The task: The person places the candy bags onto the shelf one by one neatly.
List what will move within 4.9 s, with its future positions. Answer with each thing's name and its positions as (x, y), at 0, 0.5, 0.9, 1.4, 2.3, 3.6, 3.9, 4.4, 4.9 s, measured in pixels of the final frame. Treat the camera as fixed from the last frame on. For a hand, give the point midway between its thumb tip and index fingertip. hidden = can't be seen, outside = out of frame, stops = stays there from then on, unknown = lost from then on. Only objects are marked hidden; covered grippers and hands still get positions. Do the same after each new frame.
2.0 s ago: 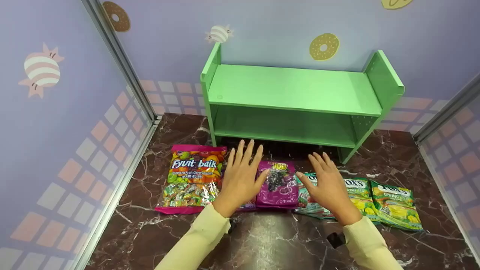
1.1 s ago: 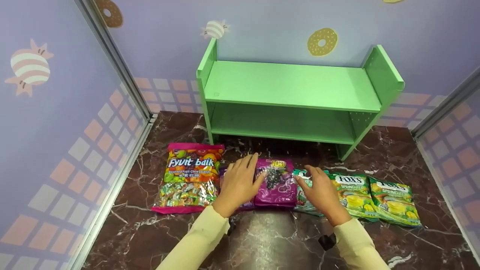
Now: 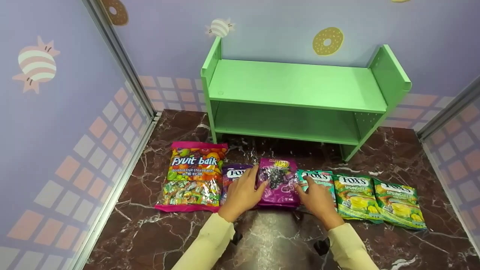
magenta Lot 100 candy bag: (277, 182) (277, 182) (277, 182) (278, 182) (278, 182) (278, 179) (279, 177) (283, 171) (285, 167)
left hand: (259, 170) (260, 173) (260, 174) (259, 175) (262, 177) (263, 175) (264, 173) (265, 168) (267, 163)
right hand: (296, 177) (293, 181) (292, 181) (293, 181) (292, 180) (291, 179) (293, 176) (295, 173) (298, 166)

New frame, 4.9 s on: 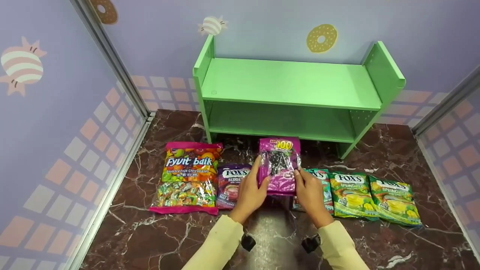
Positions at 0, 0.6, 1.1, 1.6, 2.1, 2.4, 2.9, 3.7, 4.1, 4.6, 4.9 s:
magenta Lot 100 candy bag: (280, 167) (282, 158) (282, 151) (283, 145) (284, 142) (284, 140) (286, 138) (287, 136) (286, 134) stops
left hand: (262, 163) (264, 155) (264, 147) (266, 141) (267, 138) (267, 136) (269, 133) (271, 140) (270, 136) (270, 133) (269, 132)
right hand: (294, 165) (295, 158) (296, 150) (298, 144) (298, 140) (298, 139) (295, 137) (294, 143) (295, 140) (296, 136) unknown

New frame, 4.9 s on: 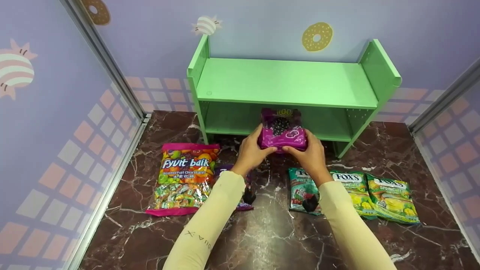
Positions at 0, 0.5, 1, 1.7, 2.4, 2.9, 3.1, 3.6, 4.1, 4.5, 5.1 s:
magenta Lot 100 candy bag: (283, 130) (282, 127) (283, 125) (284, 123) (285, 122) (284, 122) (284, 122) (286, 122) (294, 122) (300, 123) (312, 123)
left hand: (266, 132) (266, 129) (266, 127) (268, 122) (268, 124) (264, 129) (266, 131) (270, 132) (277, 132) (285, 133) (296, 134)

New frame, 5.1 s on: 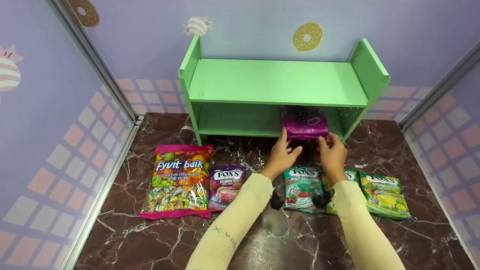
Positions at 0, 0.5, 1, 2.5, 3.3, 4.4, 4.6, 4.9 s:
magenta Lot 100 candy bag: (305, 122) (311, 123) (316, 122) (326, 121) stops
teal Fox's mint candy bag: (304, 189) (304, 189) (304, 189) (304, 189) (304, 189) (302, 189) (297, 189) (292, 188)
left hand: (289, 133) (296, 134) (302, 133) (311, 132) (296, 145) (278, 174) (274, 175) (271, 177)
right hand: (319, 131) (328, 130) (332, 132) (345, 134) (321, 164) (310, 189) (307, 189) (302, 188)

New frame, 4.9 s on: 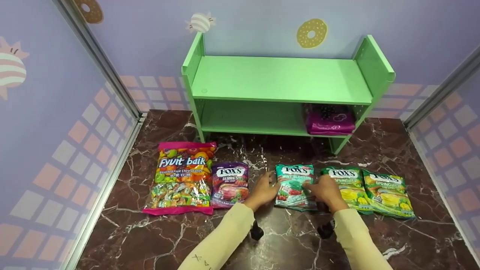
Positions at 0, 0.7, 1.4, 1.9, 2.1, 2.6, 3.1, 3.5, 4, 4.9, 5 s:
teal Fox's mint candy bag: (295, 186) (293, 186) (292, 186) (290, 184) (289, 183) (285, 177) (282, 167) (280, 158) (281, 150) (282, 140) (282, 140)
left hand: (273, 175) (274, 180) (278, 185) (278, 187) (275, 185) (269, 179) (266, 171) (264, 163) (264, 154) (267, 143) (267, 142)
right hand: (305, 186) (307, 193) (300, 191) (297, 190) (296, 188) (293, 184) (290, 175) (289, 167) (289, 158) (293, 147) (292, 147)

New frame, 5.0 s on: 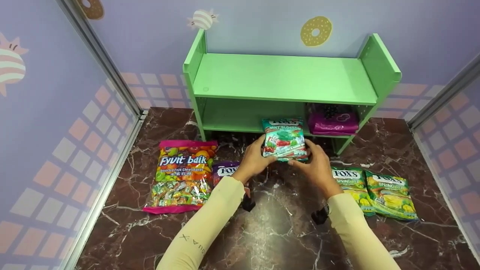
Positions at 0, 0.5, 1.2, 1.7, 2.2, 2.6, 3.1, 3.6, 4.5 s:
teal Fox's mint candy bag: (284, 140) (284, 136) (284, 131) (283, 128) (285, 126) stops
left hand: (269, 142) (269, 138) (268, 135) (269, 133) (271, 130) (272, 128) (271, 128) (261, 135) (244, 172)
right hand: (294, 147) (295, 145) (298, 142) (300, 139) (303, 140) (304, 142) (302, 147) (287, 155) (342, 166)

